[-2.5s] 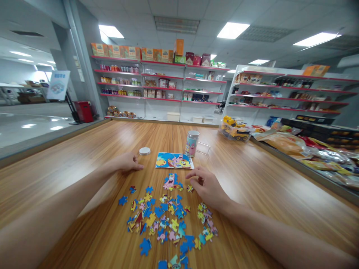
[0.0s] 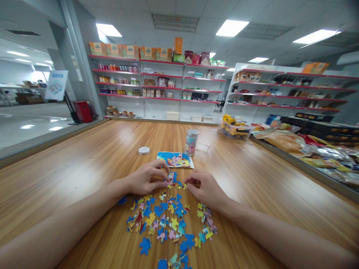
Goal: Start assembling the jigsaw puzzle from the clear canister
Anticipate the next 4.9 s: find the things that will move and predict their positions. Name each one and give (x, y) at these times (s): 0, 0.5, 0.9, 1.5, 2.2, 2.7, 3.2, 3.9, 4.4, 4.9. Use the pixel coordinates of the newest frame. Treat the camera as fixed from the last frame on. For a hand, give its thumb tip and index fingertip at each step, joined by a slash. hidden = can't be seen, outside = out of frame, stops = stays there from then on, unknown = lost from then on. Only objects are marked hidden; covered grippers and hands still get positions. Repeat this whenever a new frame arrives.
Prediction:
blue and yellow puzzle piece: (172, 200) (172, 200) (172, 200) (172, 200) (173, 199) (174, 199) (176, 200) (177, 200) (180, 184) (193, 180)
left hand: (167, 186)/(171, 185) (162, 195)/(165, 195) (162, 191)/(166, 192) (162, 200)/(162, 191) (161, 178)/(162, 177) (162, 185)/(163, 183) (161, 197)/(162, 192) (161, 196)/(164, 192) stops
right hand: (191, 185)/(184, 185) (193, 185)/(185, 185) (193, 185)/(185, 185) (192, 185)/(185, 186) (185, 202)/(173, 200) (186, 205)/(177, 207) (185, 203)/(175, 202) (183, 219)/(177, 213) (184, 183)/(187, 184) (194, 180)/(193, 179)

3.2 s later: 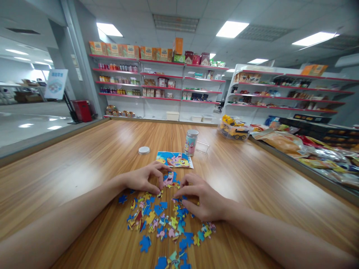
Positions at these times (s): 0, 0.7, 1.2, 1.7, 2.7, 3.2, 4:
blue and yellow puzzle piece: (176, 200) (176, 200) (180, 183) (192, 180) (191, 181) hidden hidden
yellow patterned puzzle piece: hidden hidden hidden hidden (202, 231) (176, 188) (174, 190)
left hand: (161, 197)/(161, 192) (161, 195)/(163, 191) (160, 194)/(164, 191) (161, 194)/(164, 191) (163, 187)/(166, 185) (165, 187)/(168, 186) (166, 187)/(170, 186)
right hand: (185, 202)/(175, 201) (183, 218)/(176, 212) (183, 183)/(187, 184) (193, 180)/(193, 178) (209, 244)/(203, 233) (180, 188)/(179, 188) (180, 192)/(175, 191)

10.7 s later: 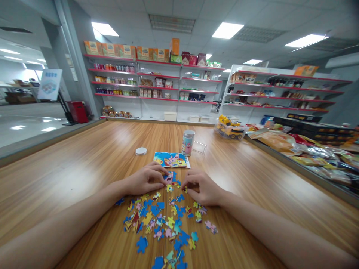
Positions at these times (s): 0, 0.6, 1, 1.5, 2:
left hand: (165, 186)/(167, 188) (162, 174)/(155, 183) (158, 165)/(163, 169) (156, 172)/(162, 175) (158, 173)/(163, 178)
right hand: (191, 190)/(183, 192) (186, 192)/(190, 196) (190, 178)/(188, 179) (187, 194)/(183, 196) (189, 207)/(181, 207)

